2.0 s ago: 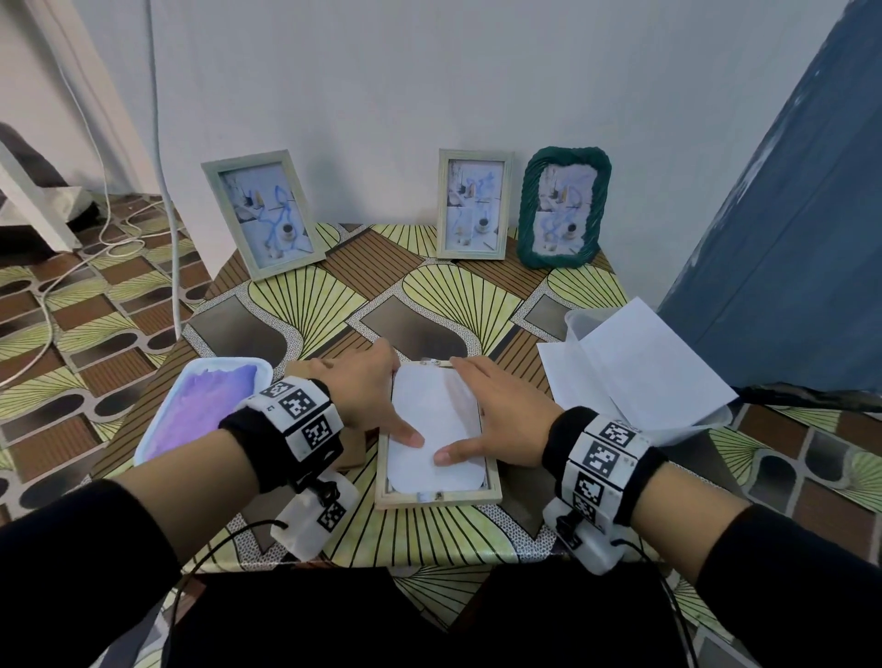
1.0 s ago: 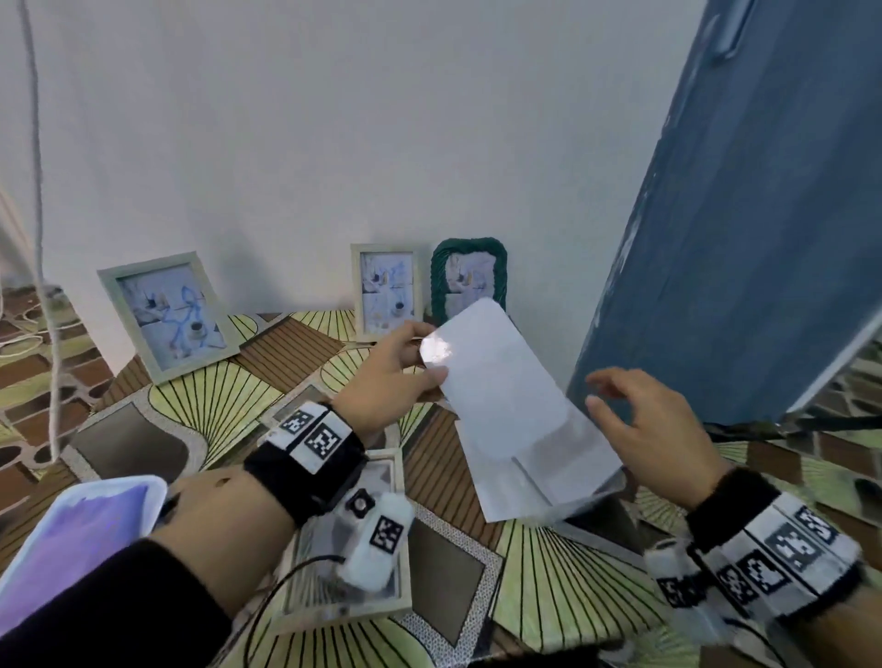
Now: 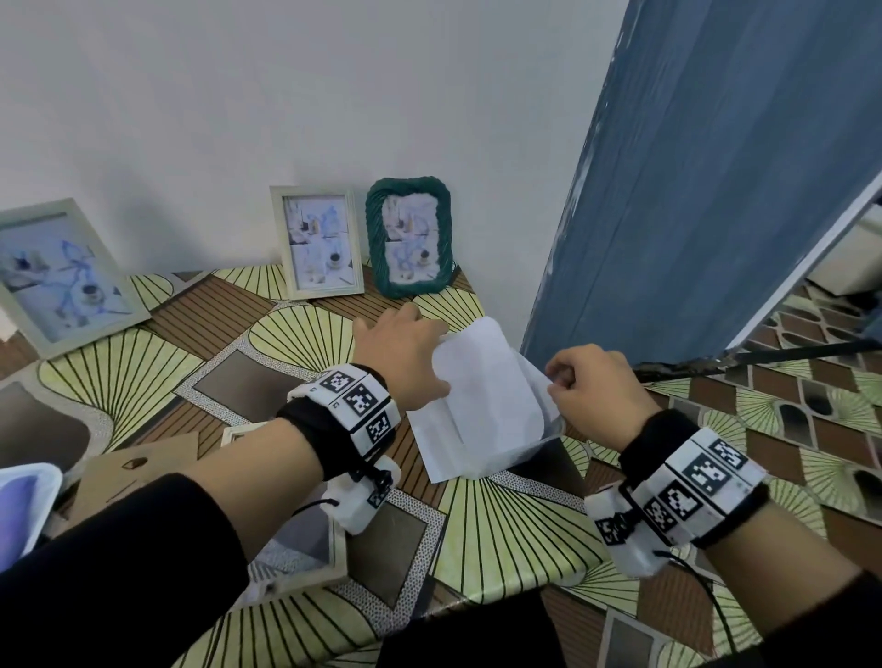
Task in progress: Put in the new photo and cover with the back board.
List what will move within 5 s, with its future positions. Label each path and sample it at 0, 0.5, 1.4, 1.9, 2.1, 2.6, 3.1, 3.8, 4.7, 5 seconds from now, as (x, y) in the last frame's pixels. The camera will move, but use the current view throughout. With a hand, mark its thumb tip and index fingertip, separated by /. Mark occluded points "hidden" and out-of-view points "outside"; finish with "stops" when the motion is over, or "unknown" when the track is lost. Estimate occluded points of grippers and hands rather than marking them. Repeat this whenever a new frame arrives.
white rounded-corner paper insert: (488, 390) (481, 403) stops
cat photo with white back: hidden (515, 368) (211, 422) (92, 562) (126, 556) (102, 588) (134, 575) (112, 612) stops
brown backing board: (134, 475) (134, 475) (134, 475) (134, 475) (134, 475) (134, 475) (134, 475) (162, 532) (164, 504) (192, 425)
left hand: (454, 381)/(449, 331) (455, 391)/(448, 345) (247, 417)/(242, 379) (212, 570)/(217, 462) (207, 572)/(217, 461) (213, 565)/(216, 461) (200, 568)/(210, 462) (130, 542)/(152, 505) (104, 495)/(132, 465) (92, 420)/(112, 444)
right hand: (557, 382)/(544, 377) (554, 341)/(552, 345) (369, 399)/(363, 381) (283, 511)/(293, 460) (290, 525)/(306, 473) (263, 493)/(267, 444) (258, 556)/(262, 461) (289, 520)/(298, 432) (303, 514)/(308, 422) (314, 505)/(308, 432)

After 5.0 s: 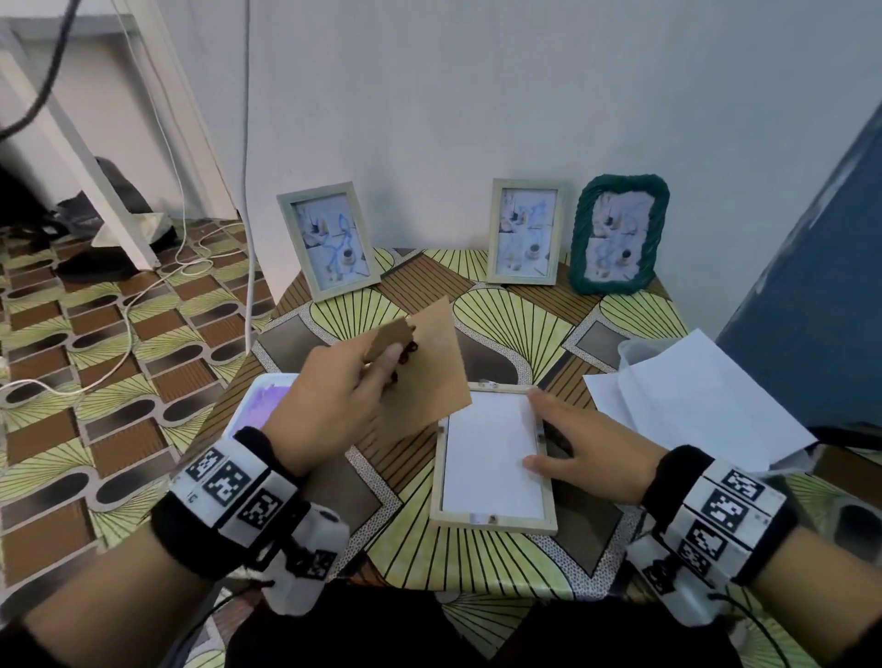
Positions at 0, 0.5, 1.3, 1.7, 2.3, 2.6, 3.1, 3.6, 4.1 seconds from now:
brown backing board: (418, 372) (500, 438) (505, 448) (510, 459) stops
left hand: (397, 346)/(406, 367) (496, 421)/(515, 395) (499, 479)/(511, 408) (512, 473)/(511, 422) (498, 469)/(518, 422) (493, 470)/(514, 417) (470, 447)/(477, 413) (447, 494)/(445, 421) (455, 498)/(452, 418)
right hand: (524, 461)/(519, 399) (538, 452)/(522, 387) (538, 451)/(526, 392) (542, 451)/(519, 396) (539, 449)/(522, 390) (543, 447)/(518, 398) (540, 445)/(526, 407) (535, 463)/(536, 428) (533, 463)/(536, 441)

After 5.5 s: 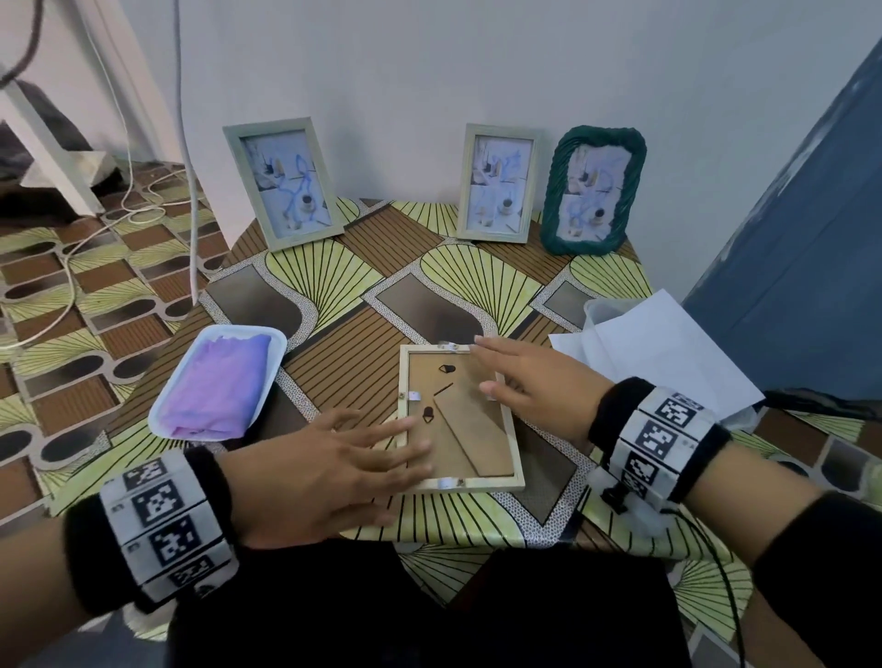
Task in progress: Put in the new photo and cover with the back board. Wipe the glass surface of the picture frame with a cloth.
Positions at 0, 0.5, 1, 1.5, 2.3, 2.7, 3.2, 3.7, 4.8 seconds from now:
pale wooden picture frame: (459, 416) (429, 400) (430, 394) (431, 393) (431, 396) (436, 394) (440, 389) (448, 381) (408, 393)
cat photo with white back: hidden hidden hidden hidden hidden hidden hidden (451, 381) (407, 392)
brown backing board: (459, 415) (429, 400) (430, 394) (431, 393) (431, 394) (436, 394) (440, 389) hidden hidden
left hand: (392, 512)/(439, 461) (361, 427)/(377, 367) (374, 407)/(382, 344) (370, 428)/(362, 365) (373, 429)/(390, 377) (414, 460)/(425, 371) (426, 438)/(438, 379) (431, 335)/(449, 353) (329, 385)/(334, 343)
right hand: (482, 383)/(469, 347) (481, 412)/(490, 415) (494, 388)/(498, 398) (486, 403)/(495, 373) (485, 406)/(480, 376) (487, 418)/(487, 343) (495, 386)/(488, 374) (547, 309)/(511, 325) (442, 416)/(457, 355)

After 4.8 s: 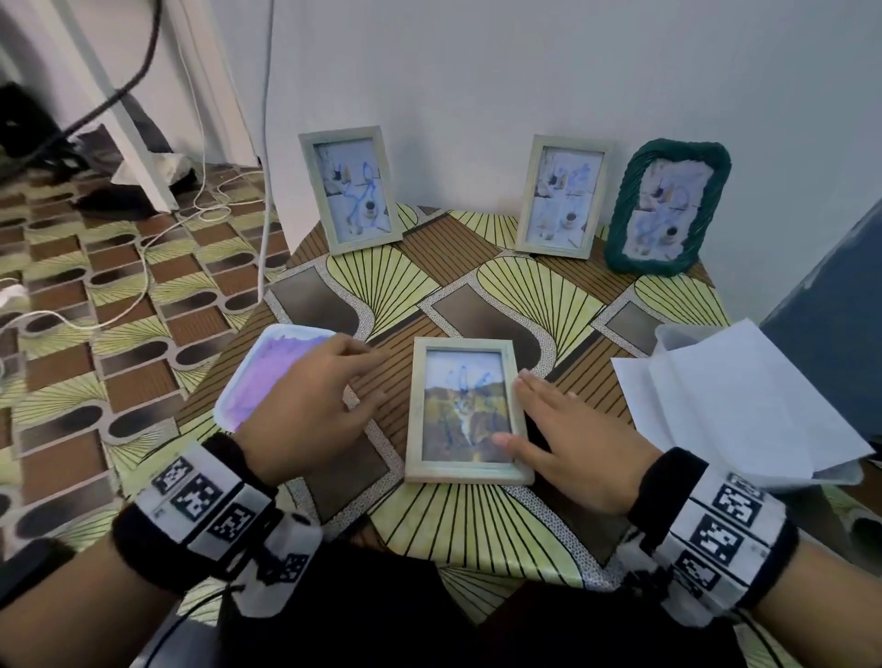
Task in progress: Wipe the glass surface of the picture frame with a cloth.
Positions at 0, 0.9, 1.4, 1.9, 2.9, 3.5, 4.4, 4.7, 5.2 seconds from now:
purple cloth: (269, 375) (282, 370) (462, 374) (460, 399) (465, 369) (456, 370) (483, 412) (478, 378) (452, 373)
left hand: (387, 394)/(394, 351) (275, 393)/(314, 362) (458, 386)/(472, 372) (432, 346)/(451, 327) (435, 465)/(435, 335) (438, 456)/(435, 338) stops
right hand: (500, 437)/(515, 372) (483, 475)/(502, 368) (477, 472)/(501, 368) (492, 413)/(503, 367) (467, 394)/(449, 366) (453, 414)/(424, 355) (510, 430)/(459, 410) (509, 393)/(455, 365) (464, 402)/(418, 359)

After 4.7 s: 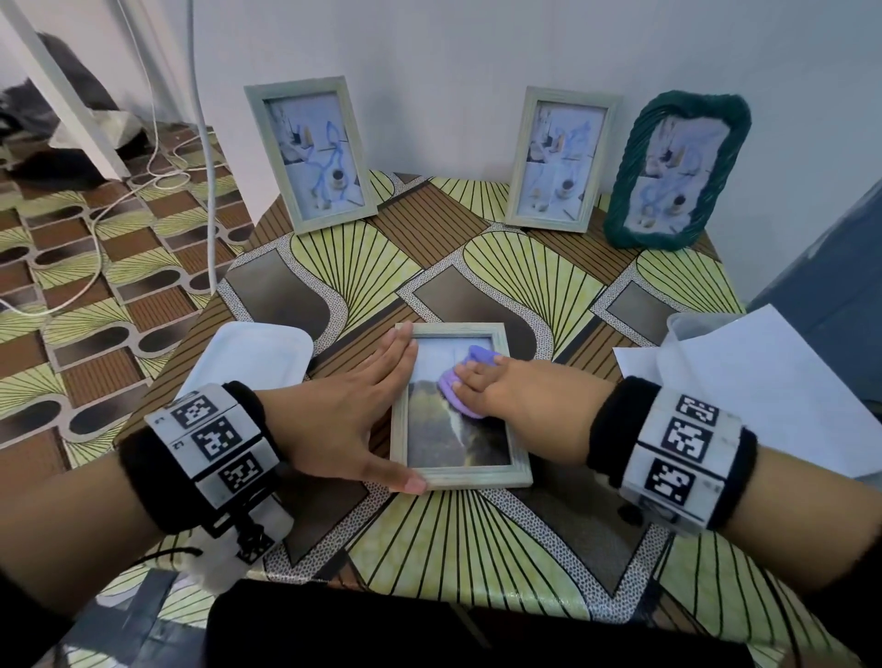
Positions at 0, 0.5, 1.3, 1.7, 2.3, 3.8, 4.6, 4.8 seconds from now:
purple cloth: (469, 381) (438, 375) (474, 396) (459, 365) (454, 432) (476, 414) (479, 405) (483, 412)
left hand: (425, 490)/(419, 340) (429, 485)/(420, 338) (427, 486)/(419, 340) (430, 485)/(420, 337) (431, 481)/(418, 336) (430, 487)/(421, 337) (436, 481)/(451, 313) (515, 514)/(506, 372)
right hand: (504, 398)/(441, 365) (453, 408)/(399, 359) (499, 414)/(456, 388) (471, 385)/(452, 365) (478, 465)/(425, 451) (495, 433)/(457, 419) (527, 427)/(501, 377) (527, 443)/(496, 377)

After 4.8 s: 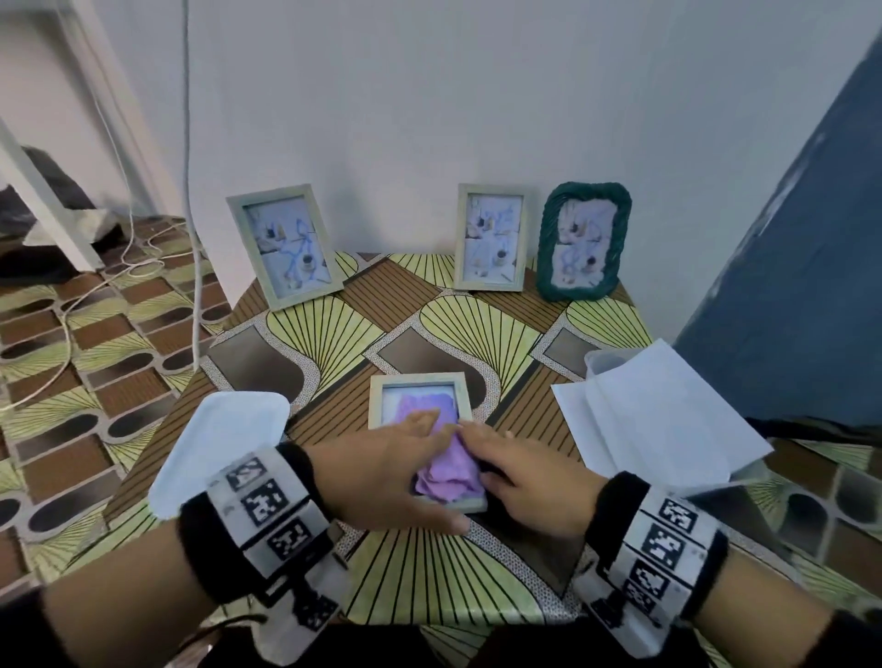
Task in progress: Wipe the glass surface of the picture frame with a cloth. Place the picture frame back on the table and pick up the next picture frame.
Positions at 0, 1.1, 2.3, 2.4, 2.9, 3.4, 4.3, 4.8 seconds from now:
pale wooden picture frame: (423, 441) (423, 441) (419, 369) (414, 335) (410, 277) (392, 218) (395, 244) (394, 236)
cat photo with white back: (411, 398) (411, 398) (419, 368) (414, 335) (409, 278) (392, 218) (395, 244) (393, 236)
purple cloth: (440, 448) (249, 414) (262, 358) stops
left hand: (467, 527)/(456, 412) (237, 450)/(263, 399) (375, 393)/(367, 315) (368, 358)/(359, 278) (367, 287)/(364, 224) (361, 218)/(346, 170) (363, 238)/(353, 206) (335, 214)/(337, 194)
right hand: (479, 471)/(449, 417) (448, 454)/(453, 425) (463, 363)/(471, 347) (462, 333)/(465, 311) (449, 259)/(449, 239) (427, 211)/(425, 178) (421, 234)/(424, 206) (409, 213)/(420, 186)

